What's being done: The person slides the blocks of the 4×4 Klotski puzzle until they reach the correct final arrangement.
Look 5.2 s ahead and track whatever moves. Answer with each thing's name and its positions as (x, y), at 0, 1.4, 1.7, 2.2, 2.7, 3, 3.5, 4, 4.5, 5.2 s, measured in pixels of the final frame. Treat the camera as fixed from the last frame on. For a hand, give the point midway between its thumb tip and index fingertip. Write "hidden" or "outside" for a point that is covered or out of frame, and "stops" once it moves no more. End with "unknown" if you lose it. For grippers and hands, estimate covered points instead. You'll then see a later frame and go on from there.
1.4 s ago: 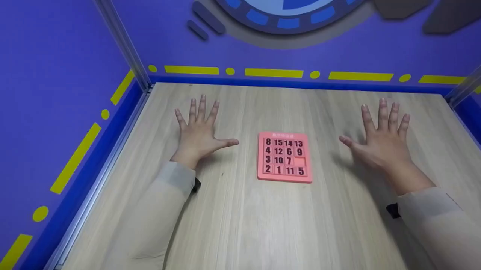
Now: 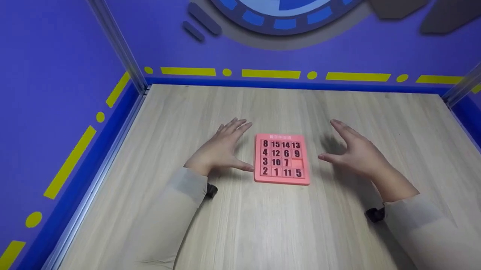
pink number 9 tile: (297, 154) (297, 154) (297, 154) (297, 154) (297, 157) (298, 163) stops
left hand: (255, 149) (267, 158) stops
right hand: (326, 140) (304, 163) (301, 166) (300, 170) (300, 174) (300, 176) (301, 176) (304, 159) (299, 160) (298, 165)

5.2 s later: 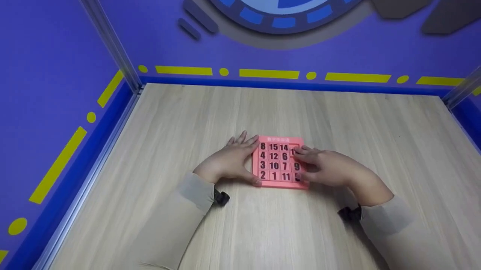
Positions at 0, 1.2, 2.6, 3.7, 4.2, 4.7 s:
pink number 14 tile: (283, 148) (283, 148) (293, 147) stops
right hand: (297, 168) (299, 158) (291, 162) (291, 157) (278, 158) (276, 160)

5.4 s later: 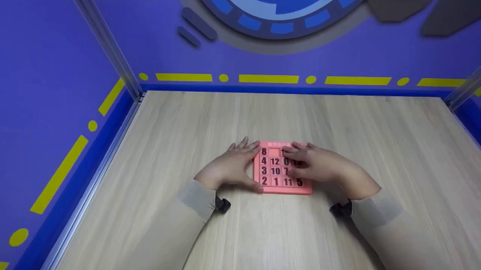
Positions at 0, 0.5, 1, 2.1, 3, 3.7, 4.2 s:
pink number 6 tile: (286, 161) (286, 161) (286, 161) (286, 161) (286, 161) (281, 161) (275, 161)
right hand: (288, 165) (290, 164) (287, 170) (281, 167) (294, 176) (287, 177) (284, 180)

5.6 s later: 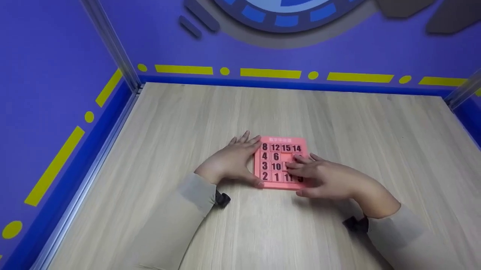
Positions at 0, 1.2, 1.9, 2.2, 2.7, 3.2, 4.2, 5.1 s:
pink number 11 tile: (289, 178) (289, 178) (289, 178) (289, 177) (288, 176) (288, 171) (288, 167) (288, 167)
right hand: (294, 184) (294, 174) (297, 182) (297, 194) (296, 197) (296, 191) (306, 188) (303, 196)

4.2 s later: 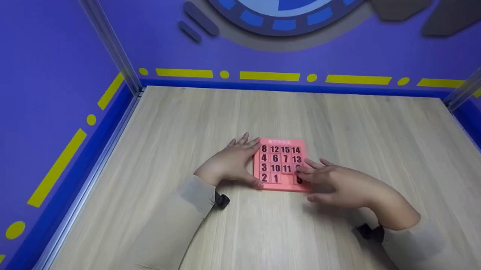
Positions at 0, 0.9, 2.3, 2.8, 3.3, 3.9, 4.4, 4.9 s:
pink number 9 tile: (298, 169) (298, 169) (298, 171) (299, 179) stops
pink number 13 tile: (297, 159) (297, 159) (297, 159) (297, 159) (297, 159) (297, 159) (297, 164) (298, 169)
pink number 5 tile: (299, 179) (292, 179) (288, 179) stops
right hand: (304, 189) (302, 197) (305, 189) (306, 194) (308, 172) (303, 173) (304, 177) (304, 181)

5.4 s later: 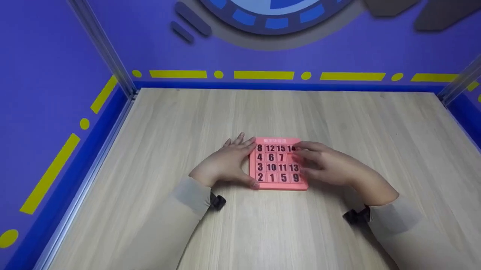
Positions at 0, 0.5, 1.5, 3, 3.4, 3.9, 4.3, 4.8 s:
pink number 12 tile: (271, 149) (271, 149) (271, 149) (271, 149) (271, 148) (273, 148) (282, 148) (281, 148)
right hand: (299, 165) (297, 163) (298, 166) (287, 157) (273, 160) (277, 160) (283, 158) (282, 156)

